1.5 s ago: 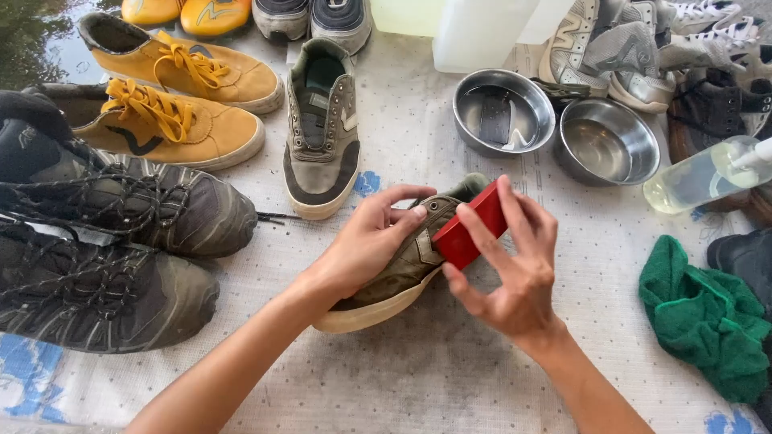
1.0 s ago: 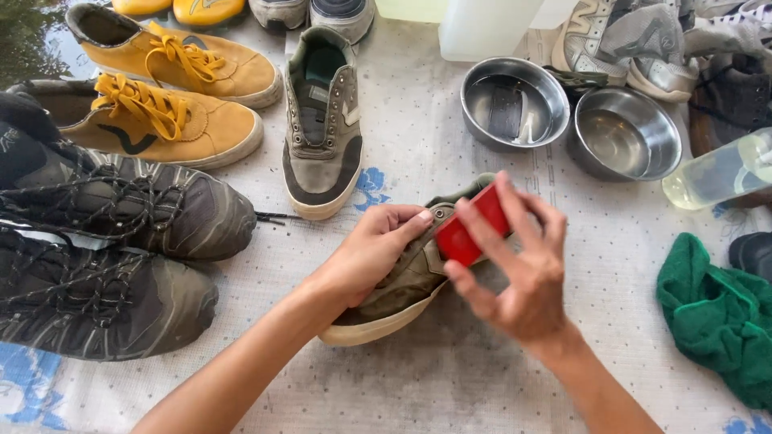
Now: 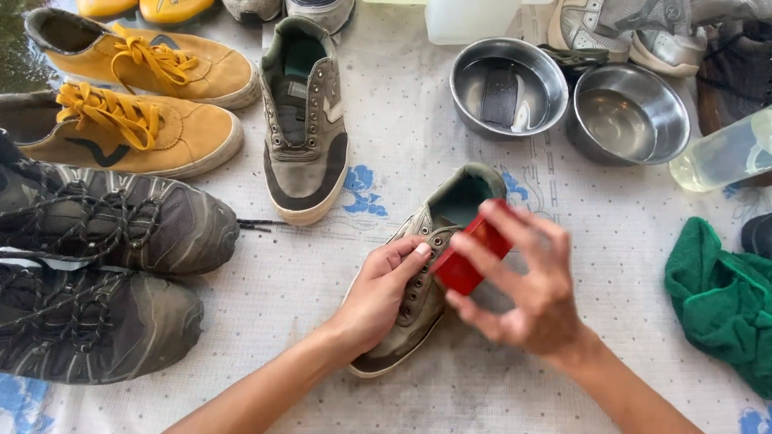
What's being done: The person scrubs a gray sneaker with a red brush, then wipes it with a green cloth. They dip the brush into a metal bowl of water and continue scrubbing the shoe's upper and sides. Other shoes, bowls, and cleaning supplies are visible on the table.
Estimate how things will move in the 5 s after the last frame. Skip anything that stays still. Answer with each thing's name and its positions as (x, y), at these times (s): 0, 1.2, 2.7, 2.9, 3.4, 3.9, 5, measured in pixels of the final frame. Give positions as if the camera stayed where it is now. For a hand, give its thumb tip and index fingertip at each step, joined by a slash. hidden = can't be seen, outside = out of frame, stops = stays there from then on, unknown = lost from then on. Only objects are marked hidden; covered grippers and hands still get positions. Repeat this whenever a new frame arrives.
red shoe brush with black bristles: (474, 251) (503, 227) (506, 235) (479, 258) (491, 231) (524, 211) (525, 209)
left hand: (429, 246)/(446, 251) (426, 245)/(447, 249) (410, 243)/(416, 253) (421, 252)/(423, 263) (429, 258)/(434, 269) (424, 254)/(429, 264) (418, 255)/(423, 260)
right hand: (446, 296)/(460, 239) (471, 268)/(492, 214) (469, 288)/(496, 234) (446, 315)/(462, 255) (452, 275)/(480, 212) (487, 249)/(509, 200) (486, 249)/(518, 195)

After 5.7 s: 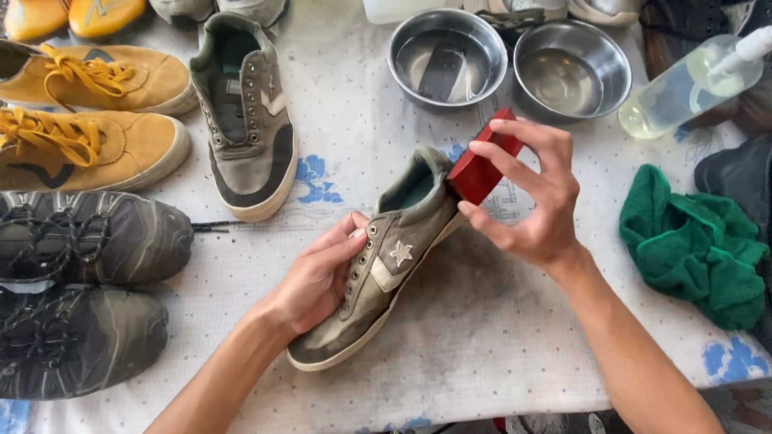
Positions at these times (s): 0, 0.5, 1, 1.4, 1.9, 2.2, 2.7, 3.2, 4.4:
gray-olive laceless sneaker with star logo: (379, 265) (386, 270) (408, 266) (413, 270) (416, 268) (412, 268) (412, 272) (413, 273) (392, 268)
red shoe brush with black bristles: (486, 158) (468, 189) (468, 183) (482, 167) (477, 187) (486, 175) (495, 161) (488, 176) (489, 182)
left hand: (365, 236)/(367, 243) (425, 193)/(422, 175) (386, 165)/(443, 141) (378, 225)/(428, 159) (364, 221)/(432, 153) (354, 215)/(426, 154) (351, 218)/(426, 159) (383, 232)/(426, 158) (420, 241)/(424, 152)
right hand: (464, 203)/(476, 150) (455, 242)/(456, 185) (445, 232)/(453, 178) (463, 200)/(469, 150) (459, 237)/(464, 182) (467, 224)/(473, 166) (473, 196)/(481, 147) (470, 226)/(473, 173) (464, 233)/(476, 179)

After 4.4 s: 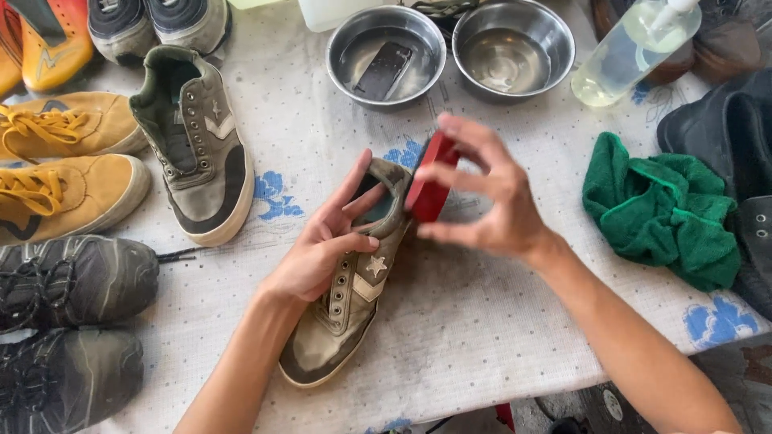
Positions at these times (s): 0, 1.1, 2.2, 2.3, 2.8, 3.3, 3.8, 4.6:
red shoe brush with black bristles: (432, 177) (414, 190) (394, 220) (411, 192) (404, 208) (393, 218) (394, 207) (365, 246)
left hand: (374, 245)/(367, 156) (354, 234)/(354, 144) (352, 236)/(354, 149) (357, 237)/(357, 149) (311, 185)/(362, 154) (277, 180)/(364, 154) (277, 181)/(364, 156) (255, 182)/(358, 152)
right hand: (417, 231)/(416, 177) (396, 240)/(405, 195) (368, 268)/(380, 208) (380, 234)/(399, 171) (366, 254)/(389, 185) (356, 267)/(372, 196) (360, 258)/(370, 188) (340, 299)/(336, 232)

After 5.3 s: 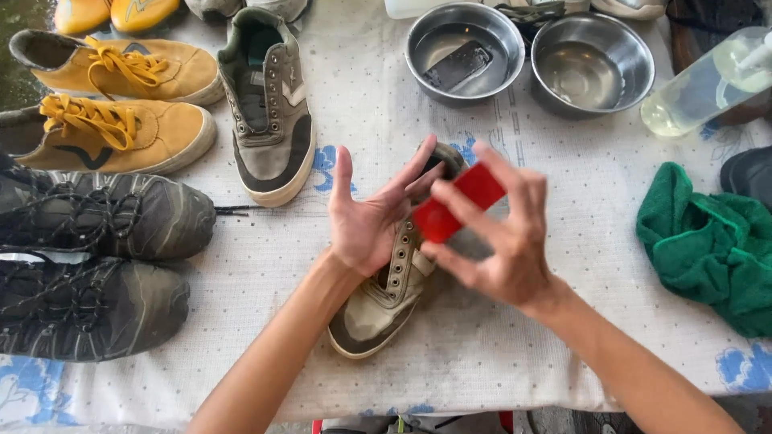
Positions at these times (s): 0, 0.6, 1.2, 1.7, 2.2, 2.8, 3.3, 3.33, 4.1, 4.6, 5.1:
gray-olive laceless sneaker with star logo: (396, 256) (396, 251) (399, 249) (397, 250) (393, 248) (379, 242) (371, 238) (368, 238) (367, 237) (368, 243) (379, 248)
red shoe brush with black bristles: (460, 201) (455, 222) (478, 194) (468, 199) (462, 197) (455, 178) (455, 159) (440, 177) (425, 182) (421, 206) (425, 220)
left hand: (336, 152)/(433, 139) (333, 150)/(427, 132) (456, 232)/(420, 132) (438, 209)/(425, 131) (426, 201)/(410, 128) (403, 187)/(391, 118) (394, 177)/(385, 115) (394, 178)/(386, 115) (389, 176)/(378, 112) (393, 180)/(386, 114) (392, 173)/(375, 119)
right hand: (420, 249)/(443, 183) (437, 265)/(437, 233) (456, 234)/(464, 203) (440, 240)/(453, 200) (437, 242)/(458, 198) (424, 226)/(442, 171) (425, 205)/(441, 146) (421, 220)/(432, 162) (408, 233)/(408, 177) (414, 261)/(405, 208) (402, 270)/(401, 212)

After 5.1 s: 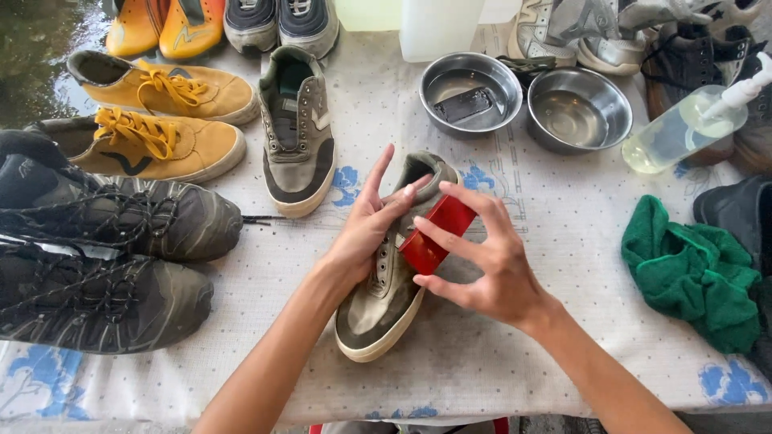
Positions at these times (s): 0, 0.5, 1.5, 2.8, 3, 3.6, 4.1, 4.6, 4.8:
gray-olive laceless sneaker with star logo: (393, 259) (393, 261) (394, 262) (385, 256) (381, 256) (380, 263) (356, 304) (352, 307) (350, 308)
red shoe brush with black bristles: (438, 233) (429, 227) (431, 213) (416, 251) (428, 238) (430, 237) (370, 260) (367, 275) (376, 244)
left hand: (409, 192)/(392, 147) (398, 259)/(363, 194) (387, 256)/(358, 203) (375, 254)/(343, 210) (366, 252)/(337, 209) (398, 310)/(307, 218) (389, 341)/(290, 235) (372, 337)/(286, 237) (381, 341)/(286, 236)
right hand: (416, 278)/(418, 224) (420, 277)/(411, 225) (421, 256)/(416, 213) (397, 295)/(404, 240) (411, 278)/(424, 225) (443, 275)/(433, 212) (365, 313)/(354, 255) (357, 333)/(345, 276) (366, 286)/(356, 240)

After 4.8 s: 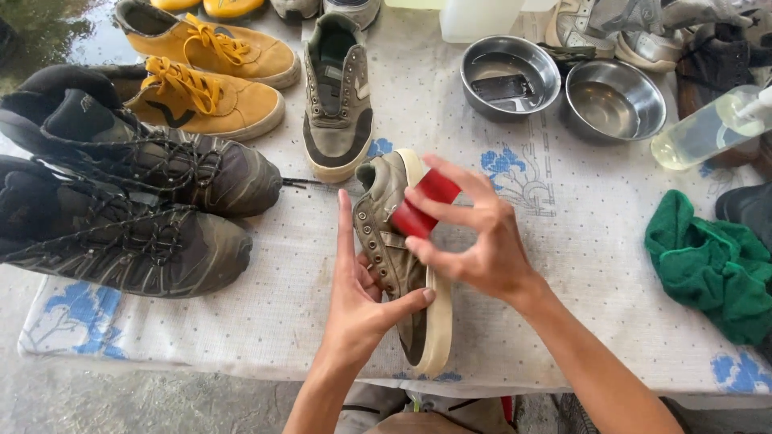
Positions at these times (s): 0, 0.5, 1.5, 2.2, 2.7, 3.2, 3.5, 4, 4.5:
gray-olive laceless sneaker with star logo: (402, 259) (395, 254) (390, 253) (393, 255) (399, 258) (396, 266) (410, 266) (425, 237) (434, 241)
red shoe brush with black bristles: (425, 204) (419, 202) (405, 216) (391, 213) (385, 193) (412, 189) (543, 169) (609, 237) (614, 264)
left hand: (433, 290)/(341, 187) (427, 289)/(329, 189) (423, 292)/(320, 194) (426, 289)/(320, 186) (428, 291)/(330, 182) (427, 296)/(331, 170) (424, 304)/(392, 155) (429, 180)/(466, 184) (450, 245)/(482, 172)
right hand: (411, 245)/(406, 198) (407, 253)/(400, 206) (399, 272)/(391, 220) (397, 272)/(370, 224) (391, 249)/(360, 208) (417, 242)/(395, 193) (581, 179)/(573, 153) (642, 258)/(640, 228) (672, 289)/(705, 254)

